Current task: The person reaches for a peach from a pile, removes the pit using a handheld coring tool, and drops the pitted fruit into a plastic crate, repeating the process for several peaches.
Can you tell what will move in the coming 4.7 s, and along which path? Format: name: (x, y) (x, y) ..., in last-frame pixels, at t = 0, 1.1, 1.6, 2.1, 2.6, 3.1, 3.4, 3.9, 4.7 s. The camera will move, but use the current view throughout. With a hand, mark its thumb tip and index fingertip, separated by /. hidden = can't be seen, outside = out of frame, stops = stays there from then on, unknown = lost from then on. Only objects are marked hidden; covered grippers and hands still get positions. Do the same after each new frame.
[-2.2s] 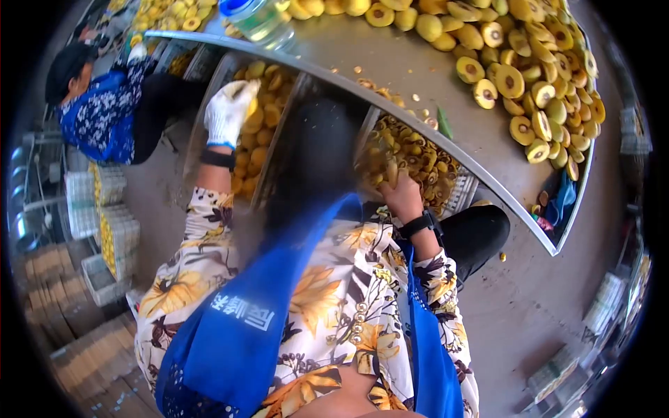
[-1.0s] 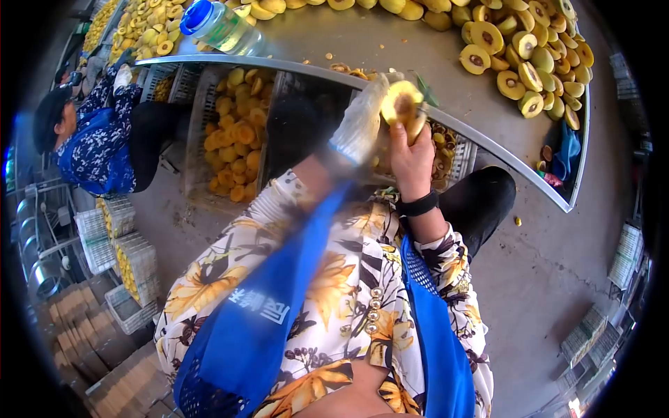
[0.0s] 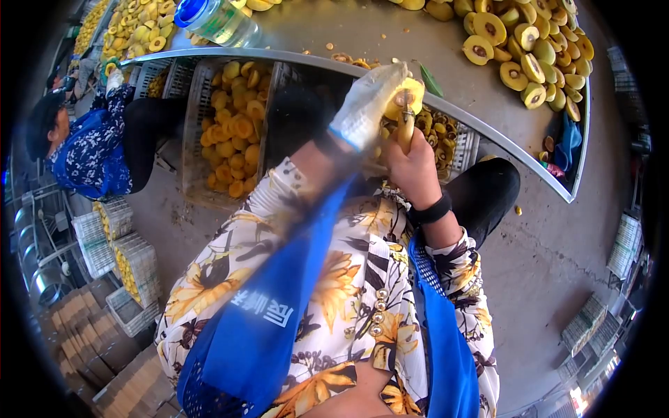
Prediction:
wooden-handled coring tool: (406, 123) (383, 134) (433, 148) (507, 108) (459, 99) (421, 119) (422, 118) (412, 125) (400, 125)
yellow peach half: (406, 98) (276, 83) hidden hidden hidden hidden hidden hidden hidden
yellow peach half: (478, 49) (478, 49) (483, 50) (468, 89) (428, 104) (397, 81) (417, 91) (409, 97) (412, 97)
left hand: (407, 98)/(413, 81) (268, 57)/(281, 62) (481, 45)/(471, 20) (477, 88)/(473, 73) (423, 101)/(430, 89) (371, 54)/(402, 70) (405, 75)/(416, 69) (416, 94)/(423, 86) (410, 79)/(415, 85)
right hand: (388, 142)/(394, 140) (380, 160)/(380, 153) (418, 157)/(424, 151) (480, 108)/(482, 99) (434, 108)/(437, 105) (407, 130)/(416, 124) (407, 134)/(417, 125) (401, 144)/(406, 133) (383, 160)/(380, 152)

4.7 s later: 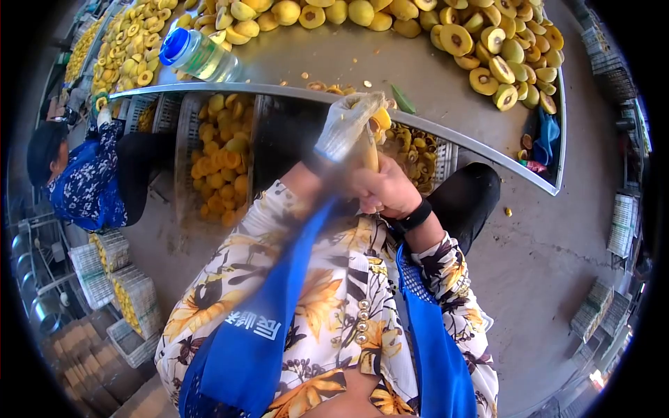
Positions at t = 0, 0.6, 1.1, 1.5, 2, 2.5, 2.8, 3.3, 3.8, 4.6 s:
wooden-handled coring tool: (369, 146) (368, 157) (447, 156) (443, 108) (392, 135) (392, 139) (385, 142) (383, 137) (383, 163) (467, 109)
yellow peach half: (456, 40) (456, 40) (469, 41) (409, 100) (387, 109) (390, 112) (385, 118) (392, 114) hidden hidden
yellow peach half: hidden hidden hidden (438, 37) (438, 37) (438, 37) (438, 37) (438, 37) (438, 37) (435, 98)
left hand: (375, 102)/(381, 106) (272, 61)/(253, 52) (459, 48)/(466, 37) (405, 101)/(409, 84) (370, 94)/(379, 85) (374, 100)/(381, 87) (387, 104)/(388, 95) (372, 85)/(386, 92) (297, 58)/(280, 46) (437, 91)/(432, 71)
right hand: (356, 181)/(352, 174) (365, 174)/(372, 167) (433, 166)/(438, 161) (413, 114)/(426, 105) (377, 151)/(392, 145) (379, 153)/(391, 150) (371, 159)/(376, 157) (369, 160)/(368, 162) (373, 172)/(379, 167) (447, 110)/(449, 109)

